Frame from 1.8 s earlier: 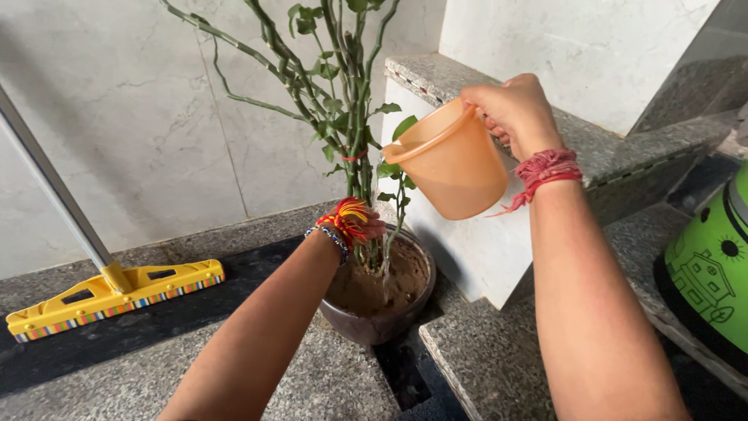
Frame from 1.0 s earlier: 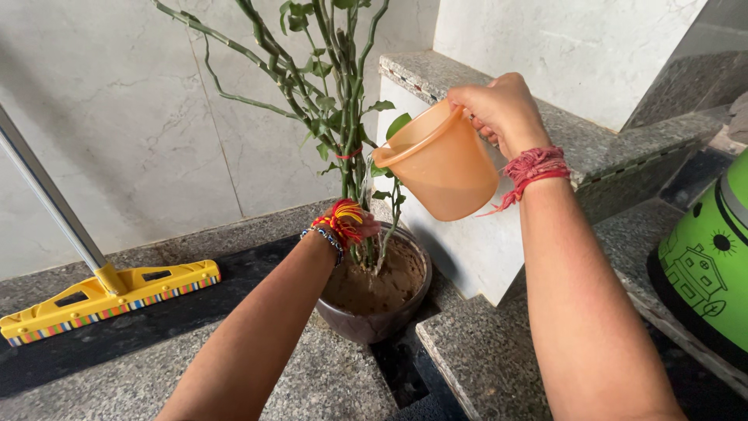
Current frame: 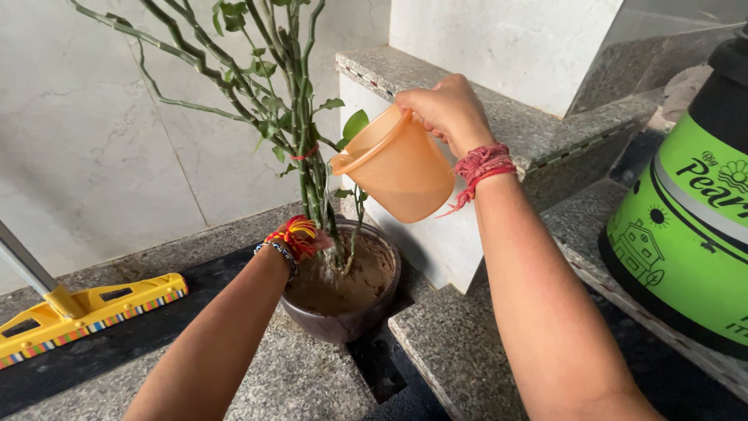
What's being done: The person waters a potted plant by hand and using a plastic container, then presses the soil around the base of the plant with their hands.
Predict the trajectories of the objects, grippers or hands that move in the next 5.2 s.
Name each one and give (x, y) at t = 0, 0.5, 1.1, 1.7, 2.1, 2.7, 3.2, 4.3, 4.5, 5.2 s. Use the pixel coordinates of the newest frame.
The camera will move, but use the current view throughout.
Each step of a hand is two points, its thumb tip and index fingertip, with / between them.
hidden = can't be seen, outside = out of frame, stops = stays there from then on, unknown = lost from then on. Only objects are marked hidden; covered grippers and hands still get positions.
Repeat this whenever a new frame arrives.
orange plastic mug: (396, 165) (397, 167) (396, 168) (390, 166) (397, 176) (419, 233) (433, 255) (456, 286) (461, 292) (474, 302)
left hand: (306, 216)/(309, 224) (314, 223)/(317, 227) (310, 224)/(327, 230) (308, 220)/(326, 225) (327, 222)/(330, 222) (328, 234)/(330, 233) (365, 232)/(369, 229) (407, 280)/(414, 271) (416, 293)/(420, 278) (423, 288)/(430, 288)
right hand: (404, 103)/(423, 117) (402, 110)/(421, 124) (401, 110)/(420, 126) (413, 111)/(430, 123) (431, 135)/(431, 140) (455, 202)/(461, 209) (465, 230)/(471, 238) (487, 262)/(488, 278) (492, 270)/(494, 285) (500, 284)/(501, 292)

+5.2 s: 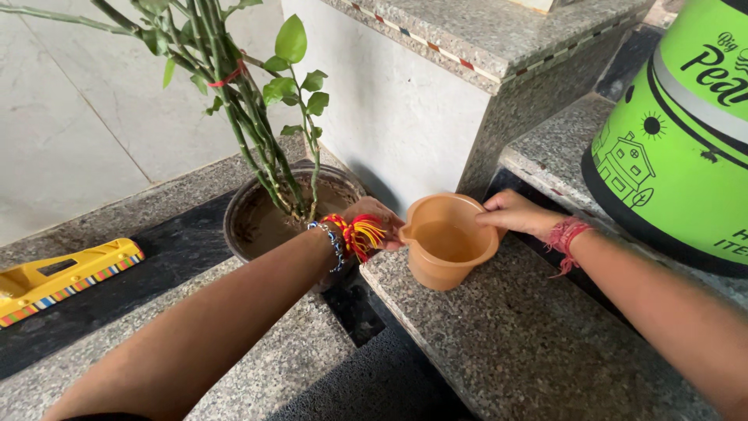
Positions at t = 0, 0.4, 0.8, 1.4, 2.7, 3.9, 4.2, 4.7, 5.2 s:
left hand: (394, 230)/(402, 230) (361, 205)/(371, 207) (311, 207)/(313, 207) (293, 223)/(304, 217) (291, 239)/(300, 213) (274, 245)/(288, 229) (269, 252)/(273, 236) (265, 262)/(273, 240) (266, 244)/(272, 229)
right hand: (477, 219)/(478, 228) (476, 212)/(478, 212) (459, 198)/(466, 189) (340, 208)/(345, 210) (331, 235)/(312, 218) (347, 229)/(318, 229) (348, 228)/(320, 233) (352, 231)/(323, 232) (350, 223)/(324, 227)

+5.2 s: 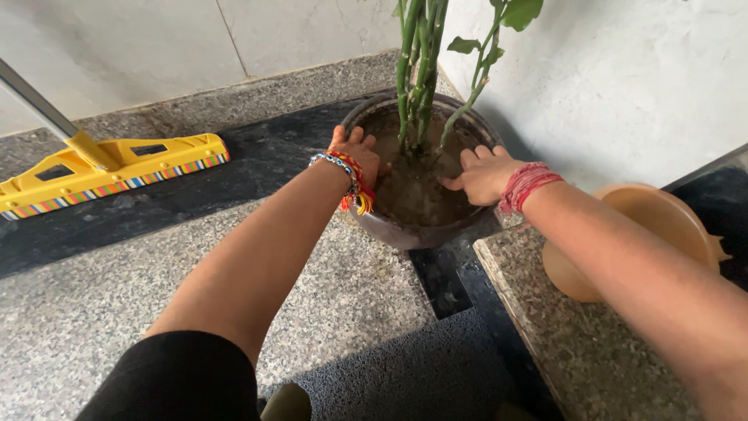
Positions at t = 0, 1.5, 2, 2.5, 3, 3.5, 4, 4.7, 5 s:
left hand: (371, 189)/(378, 171) (384, 155)/(397, 147) (389, 149)/(400, 133) (382, 156)/(393, 153) (376, 162)/(390, 153) (376, 164)/(381, 159) (366, 163)/(368, 159) (360, 190)/(373, 179) (367, 180)/(369, 174)
right hand: (480, 191)/(441, 185) (462, 160)/(449, 154) (462, 163)/(456, 161) (458, 164)/(457, 161) (464, 176)/(446, 172) (452, 174)/(449, 174) (461, 186)/(451, 179) (463, 192)/(453, 189) (465, 194)/(447, 184)

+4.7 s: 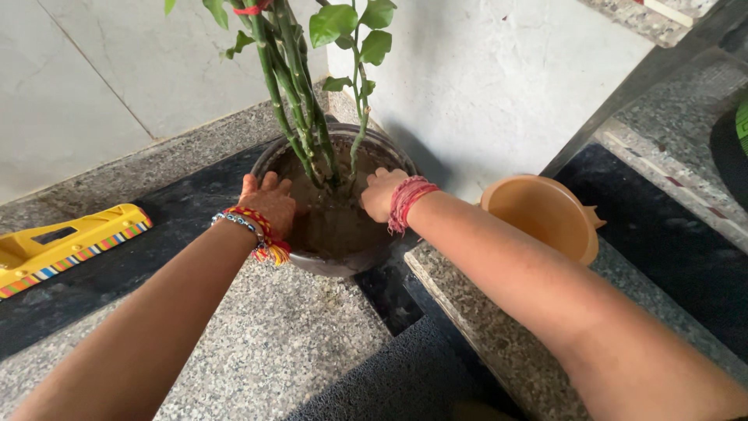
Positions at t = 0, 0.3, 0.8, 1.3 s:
left hand: (283, 233)/(297, 219) (290, 221)/(293, 214) (292, 221)/(297, 211) (297, 218)/(298, 211)

